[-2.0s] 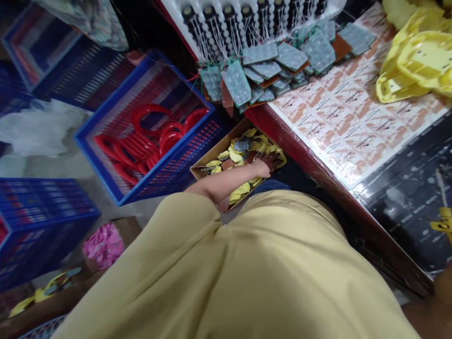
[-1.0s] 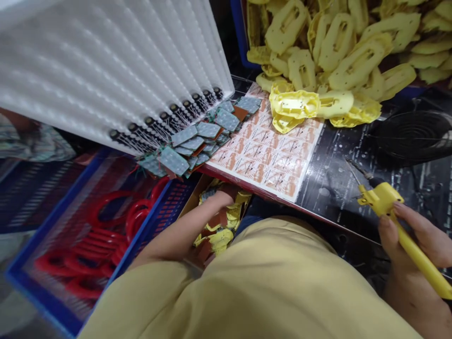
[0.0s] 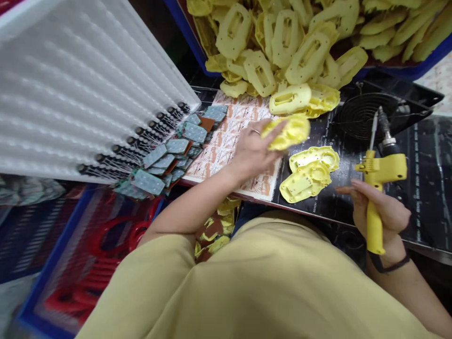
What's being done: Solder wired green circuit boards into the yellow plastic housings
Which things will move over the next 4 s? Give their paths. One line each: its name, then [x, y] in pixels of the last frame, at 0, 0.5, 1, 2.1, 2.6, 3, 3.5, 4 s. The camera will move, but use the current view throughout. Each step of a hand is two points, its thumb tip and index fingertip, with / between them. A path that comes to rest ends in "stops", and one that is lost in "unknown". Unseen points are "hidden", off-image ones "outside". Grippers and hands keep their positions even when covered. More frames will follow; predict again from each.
yellow soldering gun: [376, 179] [331, 177] [348, 190] hidden hidden hidden [335, 178] [327, 181]
yellow plastic housing: [287, 133] [269, 142] [270, 142] [284, 135] stops
yellow plastic housing: [304, 183] [301, 186] [315, 194] [296, 195] stops
wired green circuit board with brown back: hidden hidden hidden hidden hidden [130, 132] [290, 184] [294, 192]
left hand: [289, 157]/[285, 132] [295, 166]/[303, 159] [265, 163]/[274, 154] [236, 138]/[239, 140] [125, 170]/[134, 173] [137, 148]/[143, 152] [276, 202]/[270, 198] [286, 186]/[290, 189]
right hand: [340, 191]/[342, 187] [310, 193]/[315, 187] [321, 202]/[326, 195] unknown

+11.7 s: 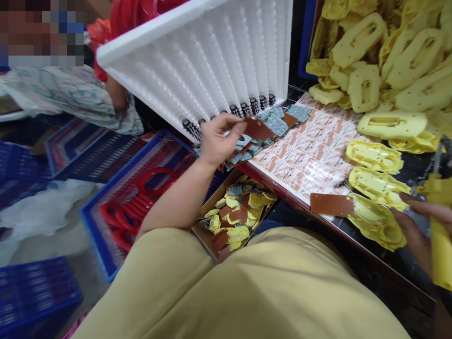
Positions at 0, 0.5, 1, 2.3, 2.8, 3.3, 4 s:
yellow soldering gun: [439, 200] [446, 206] [447, 184] [434, 260] [435, 262] outside outside
wired green circuit board with brown back: [258, 129] [372, 201] [317, 176] hidden hidden hidden hidden
left hand: [249, 124]/[245, 127] [405, 179]/[375, 171] [368, 170]/[365, 171] [369, 188]/[368, 192] [370, 189]/[367, 191] [368, 188]/[365, 191] [370, 185]/[369, 188]
right hand: [388, 212]/[403, 200] [380, 209]/[394, 213] [394, 201]/[407, 188] [415, 263]/[428, 270] [416, 274]/[427, 275] [442, 271]/outside outside

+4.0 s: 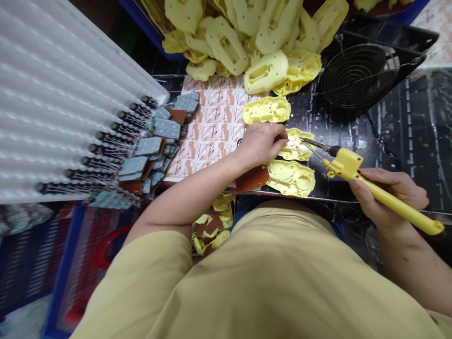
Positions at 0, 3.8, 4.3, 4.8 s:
yellow soldering gun: [352, 169] hidden [302, 139] [329, 127]
wired green circuit board with brown back: hidden [170, 122] [265, 140] [282, 151]
left hand: [281, 141]/[284, 143] [140, 112]/[144, 117] [243, 120]/[249, 132] [266, 148]/[277, 140]

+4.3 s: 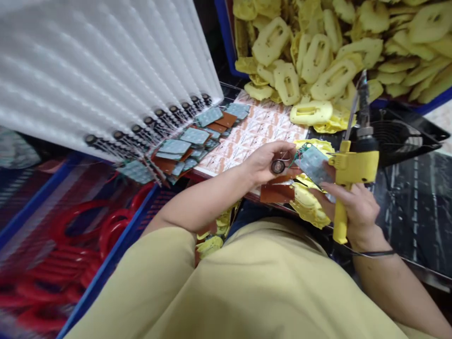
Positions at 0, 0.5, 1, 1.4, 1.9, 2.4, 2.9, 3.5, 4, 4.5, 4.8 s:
yellow soldering gun: [350, 174] [380, 173] [398, 168] [334, 132] [385, 162] [375, 199] [372, 197] [383, 197] [378, 194] [374, 191] [376, 187]
wired green circuit board with brown back: [313, 165] [332, 179] [306, 166] hidden hidden hidden hidden hidden hidden hidden hidden
left hand: [297, 144]/[297, 154] [323, 172]/[327, 168] [330, 124]/[322, 133] [304, 147]/[308, 149] [317, 156]/[322, 160] [317, 159]/[319, 163] [317, 159]/[320, 163] [316, 160]/[319, 163] [318, 159]/[318, 162] [318, 157]/[318, 159] [317, 156]/[318, 158]
right hand: [314, 190]/[317, 187] [338, 186]/[352, 184] [341, 194]/[359, 181] [323, 150]/[317, 144] [355, 179]/[364, 163] [365, 206]/[383, 198] [362, 203]/[374, 210] [375, 205]/[389, 200] [368, 202]/[382, 196] [366, 198]/[377, 193] [367, 197]/[377, 191]

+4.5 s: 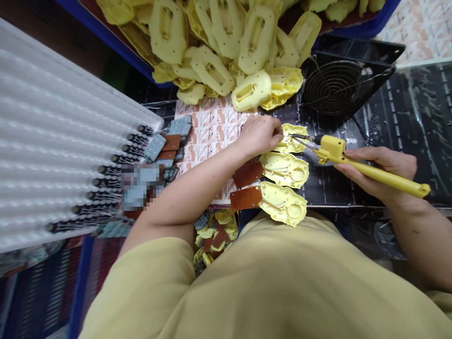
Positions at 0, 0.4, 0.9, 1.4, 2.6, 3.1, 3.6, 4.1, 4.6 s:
yellow soldering gun: [337, 153] [338, 148] [338, 147] [371, 164] hidden hidden [352, 155] [362, 149] [357, 150]
yellow plastic housing: [290, 138] [290, 138] [290, 138] [290, 138] [261, 163] [188, 262] hidden hidden hidden
yellow plastic housing: [285, 169] [285, 169] [285, 169] [285, 169] [252, 198] [187, 271] hidden hidden hidden
yellow plastic housing: [283, 203] [283, 203] [283, 203] [283, 203] [231, 217] [187, 280] hidden hidden hidden
wired green circuit board with brown back: [246, 198] [246, 198] [246, 198] [246, 198] [228, 186] [183, 273] hidden hidden hidden
wired green circuit board with brown back: [248, 172] [248, 172] [248, 172] [248, 172] [235, 175] [185, 267] hidden hidden hidden
wired green circuit board with brown back: hidden hidden hidden [251, 149] [230, 176] [182, 268] hidden hidden hidden
bunch of yellow plastic housings: [267, 89] [267, 89] [267, 89] [267, 89] [267, 89] [267, 89] [267, 89] [278, 80] [254, 113]
left hand: [276, 136]/[279, 137] [275, 136]/[279, 136] [276, 137]/[280, 136] [252, 163]/[250, 140] [227, 202]/[241, 172] [194, 274]/[192, 258] [216, 239]/[221, 238] [281, 86]/[290, 64] [278, 101]/[282, 83]
right hand: [332, 164]/[340, 155] [333, 162]/[339, 153] [335, 160]/[342, 152] [344, 193]/[355, 168] unknown

